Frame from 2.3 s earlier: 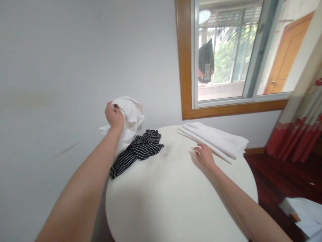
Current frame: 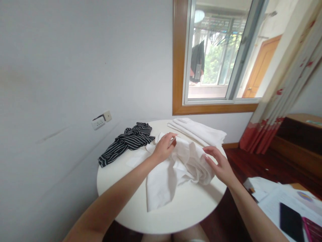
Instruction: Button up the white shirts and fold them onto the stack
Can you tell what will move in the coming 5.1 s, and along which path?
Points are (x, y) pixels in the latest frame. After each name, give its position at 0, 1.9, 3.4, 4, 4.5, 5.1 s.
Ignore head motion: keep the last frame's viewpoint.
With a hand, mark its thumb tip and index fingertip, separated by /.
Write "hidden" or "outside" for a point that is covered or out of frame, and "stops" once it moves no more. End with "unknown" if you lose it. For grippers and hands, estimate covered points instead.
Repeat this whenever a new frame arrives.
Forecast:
white button-up shirt: (177, 165) (196, 68) (174, 177) (173, 189) (174, 191) (171, 188)

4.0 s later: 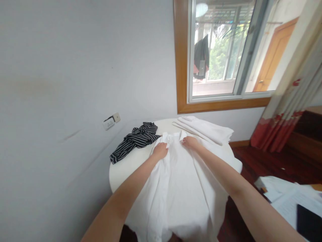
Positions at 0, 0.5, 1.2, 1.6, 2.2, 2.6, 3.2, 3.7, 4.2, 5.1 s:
white button-up shirt: (179, 185) (179, 186) (177, 184) (177, 184) (176, 182) (174, 180) (173, 180) (172, 178) stops
left hand: (167, 148)/(167, 145) (167, 156)/(167, 151) (170, 148)/(165, 146) (167, 145)/(166, 147) (173, 143)/(173, 144) (170, 143)/(171, 140) (158, 142)/(157, 143) (156, 143)/(156, 142) (162, 135)/(161, 141) (161, 136)/(160, 136)
right hand: (184, 143)/(184, 141) (184, 145)/(184, 146) (174, 147)/(175, 148) (175, 147)/(175, 148) (177, 145)/(175, 146) (173, 143)/(175, 145) (173, 147)/(174, 144) (172, 143)/(173, 144) (172, 143)/(172, 144) (177, 139)/(177, 139)

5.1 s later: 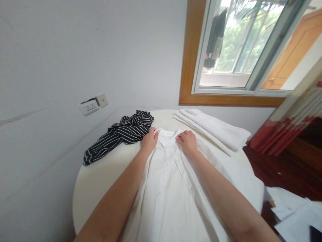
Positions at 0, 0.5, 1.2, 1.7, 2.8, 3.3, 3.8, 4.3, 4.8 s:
white button-up shirt: (170, 188) (171, 188) (170, 187) (171, 189) (172, 198) (168, 199) (168, 193) (167, 193) (170, 194)
left hand: (157, 132)/(157, 131) (159, 133)/(158, 132) (159, 137)/(159, 137) (158, 136)/(158, 135) (139, 205)/(136, 186) (109, 189)/(115, 173) (90, 148)/(94, 146) (151, 146)/(154, 141) (153, 152)/(154, 143)
right hand: (178, 138)/(178, 138) (182, 137)/(184, 134) (186, 134)/(185, 132) (187, 135)/(186, 129) (168, 143)/(170, 142) stops

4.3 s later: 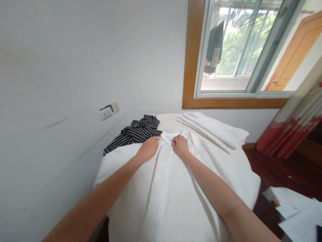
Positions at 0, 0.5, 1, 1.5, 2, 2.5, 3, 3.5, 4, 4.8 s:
left hand: (158, 144)/(160, 140) (160, 149)/(160, 143) (162, 151)/(161, 143) (162, 152)/(161, 143) (162, 151)/(161, 143) (162, 151)/(162, 143) (158, 147)/(160, 142) (173, 143)/(174, 137) (184, 148)/(182, 141) (184, 149)/(182, 141)
right hand: (173, 140)/(174, 141) (174, 141)/(174, 140) (174, 139)/(174, 139) (180, 145)/(179, 146) (168, 151)/(173, 153) (172, 157)/(176, 158) (175, 158)/(180, 158) (194, 147)/(197, 143) (208, 153)/(206, 155) (211, 131)/(209, 130)

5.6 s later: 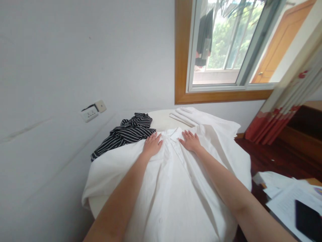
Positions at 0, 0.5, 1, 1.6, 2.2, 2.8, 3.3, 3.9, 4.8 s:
left hand: (162, 141)/(161, 135) (166, 142)/(162, 136) (167, 142)/(164, 135) (166, 142)/(165, 135) (176, 151)/(179, 148) (179, 161)/(183, 160) (182, 158)/(186, 158) unknown
right hand: (179, 139)/(183, 133) (174, 140)/(176, 132) (172, 138)/(176, 132) (177, 137)/(178, 132) (182, 135)/(180, 130) (192, 145)/(192, 139) stops

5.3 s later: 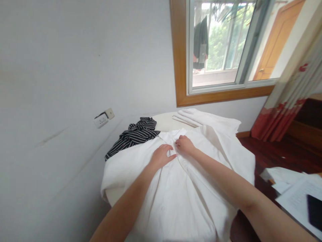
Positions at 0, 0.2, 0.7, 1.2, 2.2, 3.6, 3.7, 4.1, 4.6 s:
white button-up shirt: (177, 183) (176, 182) (176, 182) (176, 182) (183, 182) (181, 180) (180, 179) (179, 179) (179, 175)
left hand: (177, 155)/(173, 150) (178, 156)/(173, 153) (172, 150)/(173, 150) (175, 152)/(177, 154) (175, 188)/(171, 192) (169, 155)/(167, 147) (168, 145)/(165, 137) (169, 146)/(166, 140) (166, 138)/(164, 135)
right hand: (179, 145)/(176, 145) (178, 145)/(175, 144) (178, 146)/(175, 145) (176, 142)/(177, 143) (175, 144)/(178, 143) (180, 138)/(179, 142) (183, 136)/(182, 139) (180, 142)/(179, 135) (178, 138)/(179, 133)

